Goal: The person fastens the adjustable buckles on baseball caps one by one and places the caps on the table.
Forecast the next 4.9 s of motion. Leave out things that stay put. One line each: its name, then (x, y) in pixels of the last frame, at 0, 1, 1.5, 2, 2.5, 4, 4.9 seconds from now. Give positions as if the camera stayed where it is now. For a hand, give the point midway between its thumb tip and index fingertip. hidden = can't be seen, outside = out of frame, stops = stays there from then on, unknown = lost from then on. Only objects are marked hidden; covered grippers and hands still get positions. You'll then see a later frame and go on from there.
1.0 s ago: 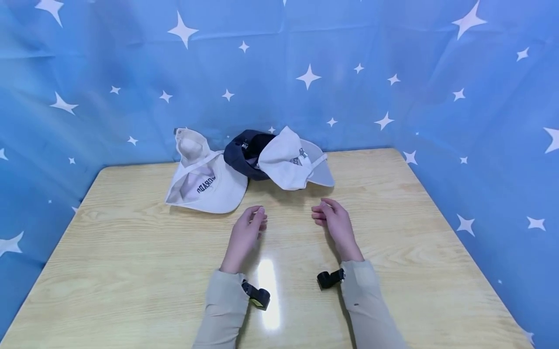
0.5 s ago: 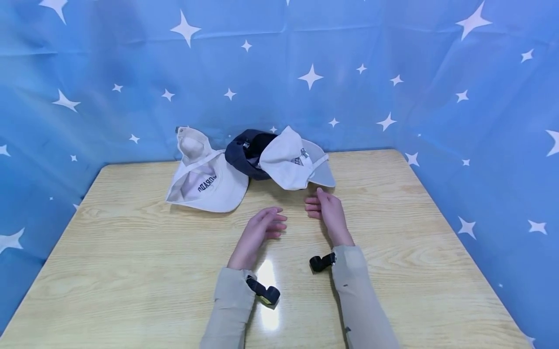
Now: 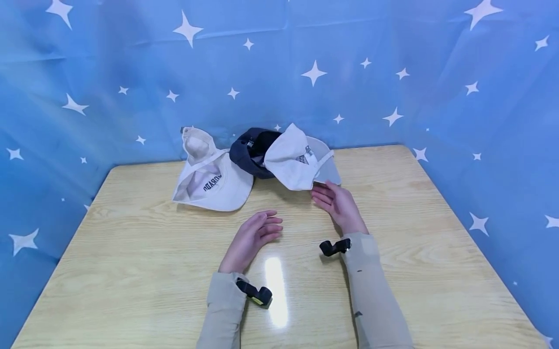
white baseball cap: (300, 159) (304, 157) (300, 180) (283, 195) (278, 196) (317, 215) (310, 204)
left hand: (277, 216) (278, 218) (284, 216) (283, 216) (273, 211) (289, 223) (276, 206)
right hand: (330, 182) (337, 185) (327, 199) (311, 205) (322, 196) (350, 198) (352, 203)

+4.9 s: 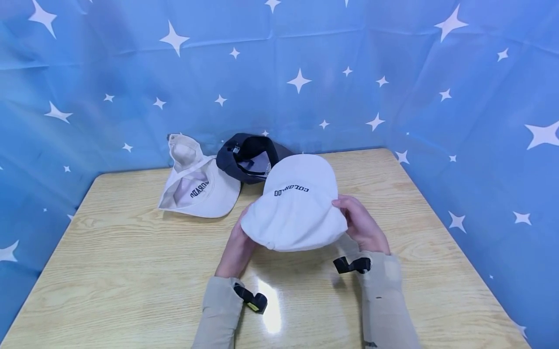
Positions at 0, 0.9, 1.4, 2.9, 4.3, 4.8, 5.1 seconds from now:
white baseball cap: (296, 207) (288, 209) (291, 203) (280, 199) (295, 189) (293, 184) (296, 175)
left hand: (264, 210) (253, 209) (283, 230) (270, 218) (298, 249) (267, 229) (267, 222)
right hand: (337, 205) (325, 193) (330, 190) (293, 224) (314, 206) (307, 216) (310, 203)

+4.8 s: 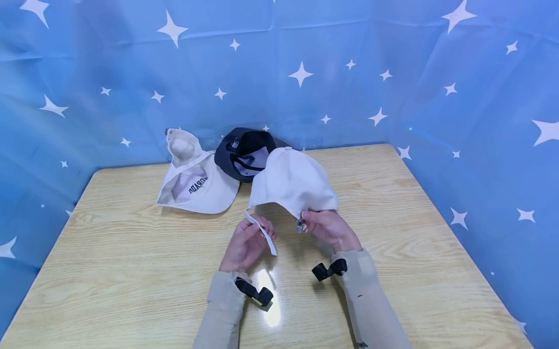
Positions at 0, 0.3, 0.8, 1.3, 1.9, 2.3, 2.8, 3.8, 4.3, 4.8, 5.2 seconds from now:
white baseball cap: (294, 181) (298, 172) (294, 171) (293, 170) (293, 170) (292, 170) (289, 172) (302, 188) (304, 192) stops
left hand: (268, 227) (269, 219) (267, 206) (265, 202) (265, 200) (265, 201) (276, 204) (308, 219) stops
right hand: (309, 214) (312, 200) (304, 200) (302, 202) (301, 203) (301, 203) (296, 204) (318, 217) (318, 221) stops

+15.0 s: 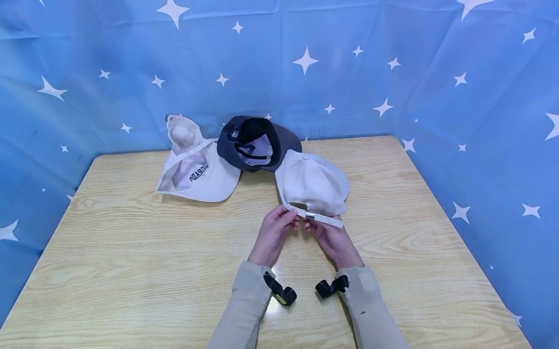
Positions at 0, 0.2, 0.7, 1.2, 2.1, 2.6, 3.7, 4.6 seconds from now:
left hand: (303, 212) (302, 212) (303, 214) (305, 216) (307, 214) (308, 214) (306, 211) (290, 199)
right hand: (318, 214) (320, 214) (319, 213) (316, 215) (312, 218) (311, 216) (313, 214) (339, 195)

